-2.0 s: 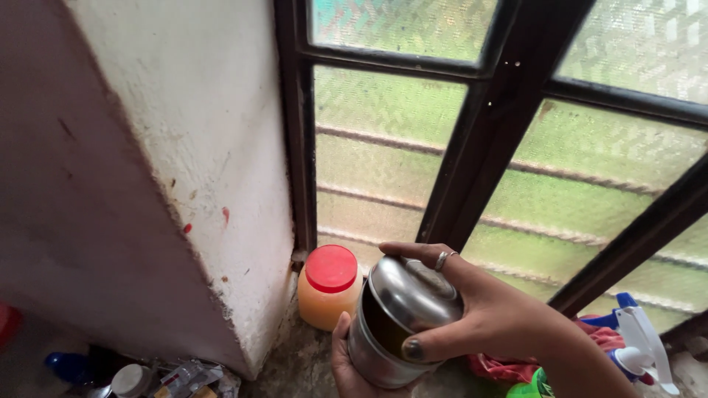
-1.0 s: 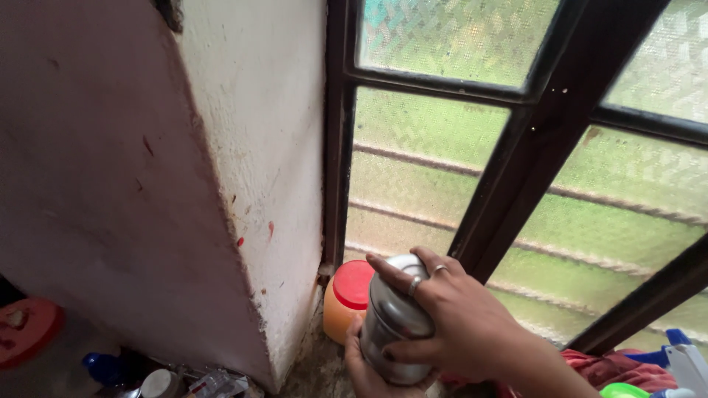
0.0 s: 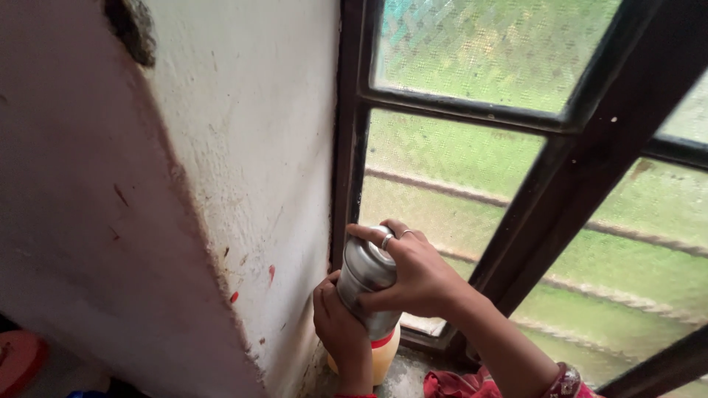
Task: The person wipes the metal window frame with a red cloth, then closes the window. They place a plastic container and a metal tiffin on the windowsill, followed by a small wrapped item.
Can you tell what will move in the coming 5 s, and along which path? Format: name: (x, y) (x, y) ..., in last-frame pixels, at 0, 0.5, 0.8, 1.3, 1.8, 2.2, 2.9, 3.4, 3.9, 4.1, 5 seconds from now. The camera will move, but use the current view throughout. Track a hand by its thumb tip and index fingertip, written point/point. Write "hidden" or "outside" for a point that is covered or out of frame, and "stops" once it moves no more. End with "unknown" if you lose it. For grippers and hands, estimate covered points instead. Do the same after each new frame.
large steel canister: (370, 293) (369, 290) (364, 299) (374, 290) (379, 297) (381, 301) (389, 298) stops
domed steel lid: (373, 256) (368, 259) (368, 269) (388, 267) stops
plastic jar with red lid: (378, 356) (378, 356) (378, 356) (378, 356) (378, 356) (401, 346) (374, 353) stops
left hand: (325, 287)/(343, 274) (331, 284)/(346, 272) (330, 283)/(346, 275) (324, 287)/(344, 273) (338, 284)/(358, 279) (371, 317)/(352, 303) (541, 395)/(529, 363) outside outside outside outside
right hand: (365, 306)/(351, 228) (353, 298)/(357, 222) (348, 298)/(364, 229) (378, 313)/(434, 259) (433, 337)/(421, 331) (454, 350)/(448, 332) outside/(512, 364) outside outside outside outside

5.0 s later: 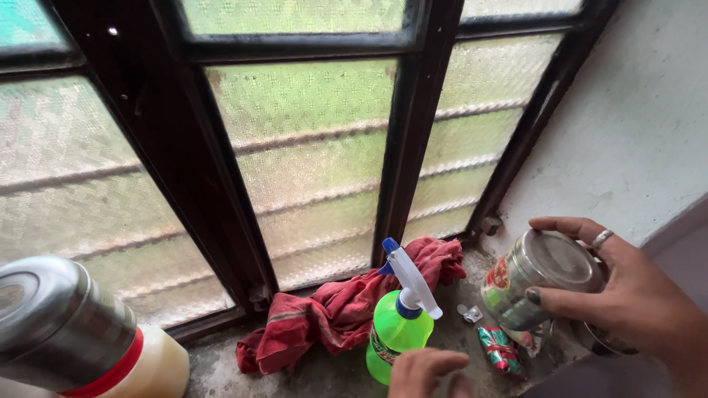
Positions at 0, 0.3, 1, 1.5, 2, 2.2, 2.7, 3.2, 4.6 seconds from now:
small steel tiffin with wire handle: (539, 279) (548, 284) (531, 236) (366, 242) (235, 285) (202, 306) (105, 333) outside outside
left hand: (458, 378)/(457, 362) (526, 354)/(516, 332) (491, 309)/(455, 301) (330, 311)/(293, 312) (207, 371)/(150, 380) outside outside outside outside
right hand: (542, 298)/(536, 234) (555, 323)/(553, 234) (505, 307)/(527, 140) (316, 324)/(320, 173) (168, 396)/(149, 240) outside/(88, 271) outside outside outside

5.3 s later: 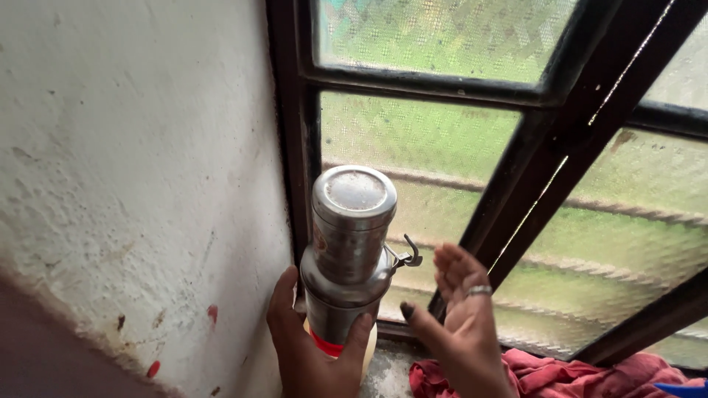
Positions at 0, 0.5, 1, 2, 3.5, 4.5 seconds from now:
small steel tiffin with wire handle: (352, 223) (348, 221) (349, 222) (334, 213) hidden hidden
left hand: (364, 321)/(288, 273) (355, 358)/(295, 299) (340, 362)/(300, 308) outside/(433, 387) outside outside
right hand: (407, 312)/(448, 251) (359, 357)/(377, 305) (355, 356)/(371, 311) outside outside outside

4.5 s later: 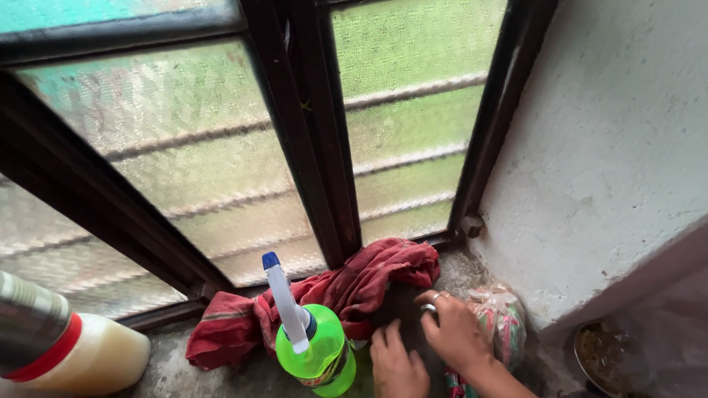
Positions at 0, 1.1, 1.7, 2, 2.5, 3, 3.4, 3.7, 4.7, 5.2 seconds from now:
red cloth: (337, 292) (366, 284) (367, 286) (367, 287) (365, 284) (359, 280) (362, 280) stops
silver pill blister pack: (428, 307) hidden hidden hidden hidden (406, 270) hidden hidden hidden hidden
left hand: (415, 353)/(396, 315) (436, 301)/(426, 275) (396, 297)/(393, 272) (398, 310)/(399, 284) (395, 349)/(386, 320) (400, 322)/(383, 285) (420, 301)/(411, 279) (419, 305)/(410, 287) (443, 313)/(429, 297) (428, 313)/(423, 300)
right hand: (424, 313)/(419, 299) (422, 330)/(420, 317) (394, 347)/(404, 318) (405, 335)/(411, 327) (408, 307)/(410, 282) (412, 273)/(411, 256) (409, 267)/(408, 249) (411, 269)/(410, 251) (412, 267)/(410, 254) (416, 270)/(416, 256)

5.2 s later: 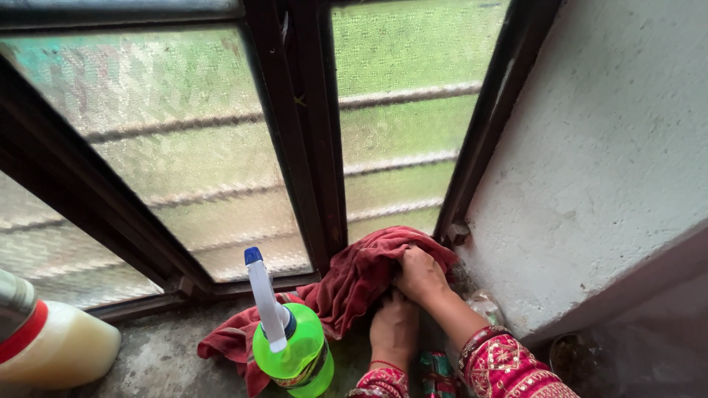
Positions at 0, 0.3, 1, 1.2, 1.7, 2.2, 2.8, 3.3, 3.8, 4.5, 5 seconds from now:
red cloth: (345, 285) (349, 283) (346, 303) stops
silver pill blister pack: hidden hidden (410, 305) (415, 311) (430, 317) (435, 320) (437, 309) (442, 300) (458, 275) (407, 267) (296, 264)
silver pill blister pack: hidden hidden (394, 331) (399, 338) (407, 336) (410, 334) (419, 329) (421, 327) (434, 313) (360, 313) (229, 307)
left hand: (407, 315)/(404, 301) (394, 316)/(395, 300) (386, 334)/(376, 308) (389, 338)/(371, 310) (397, 334)/(370, 309) (398, 334)/(378, 310) (406, 336)/(393, 314) (410, 329)/(393, 307) (433, 320)/(419, 295) (351, 315)/(349, 288) (217, 311)/(228, 286)
right hand: (398, 272)/(399, 257) (398, 269)/(398, 258) (406, 298)/(411, 286) (412, 304)/(414, 291) (424, 309)/(418, 301) (432, 314)/(428, 298) (440, 310)/(442, 290) (449, 304)/(446, 282) (469, 290)/(463, 259) (415, 282)/(401, 245) (300, 284)/(293, 242)

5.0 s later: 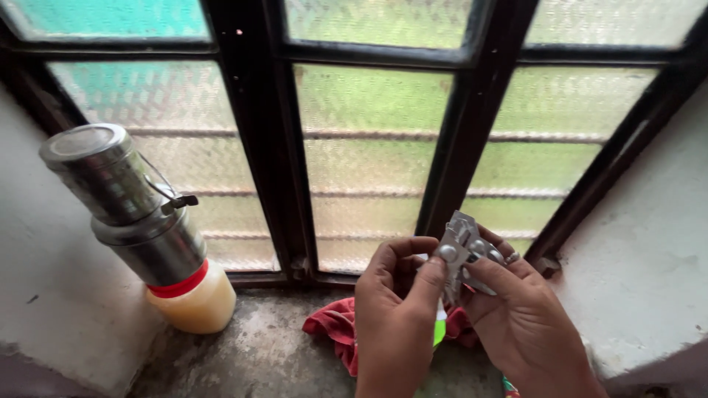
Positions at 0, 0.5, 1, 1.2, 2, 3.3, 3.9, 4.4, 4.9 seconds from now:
silver pill blister pack: (473, 245) (373, 225) (215, 183) (152, 160) (80, 124) (107, 111) (105, 104) (59, 76) outside
silver pill blister pack: (449, 259) (308, 243) (32, 195) outside outside outside outside stops
left hand: (438, 260)/(437, 247) (324, 242)/(328, 232) (152, 203)/(159, 190) (66, 175)/(78, 162) outside outside outside outside outside
right hand: (480, 260)/(467, 229) (376, 243)/(370, 212) (208, 200)/(217, 173) (137, 171)/(153, 145) (48, 122)/(64, 102) (78, 100)/(99, 83) (75, 96)/(99, 74) (26, 55)/(51, 31) outside/(23, 61)

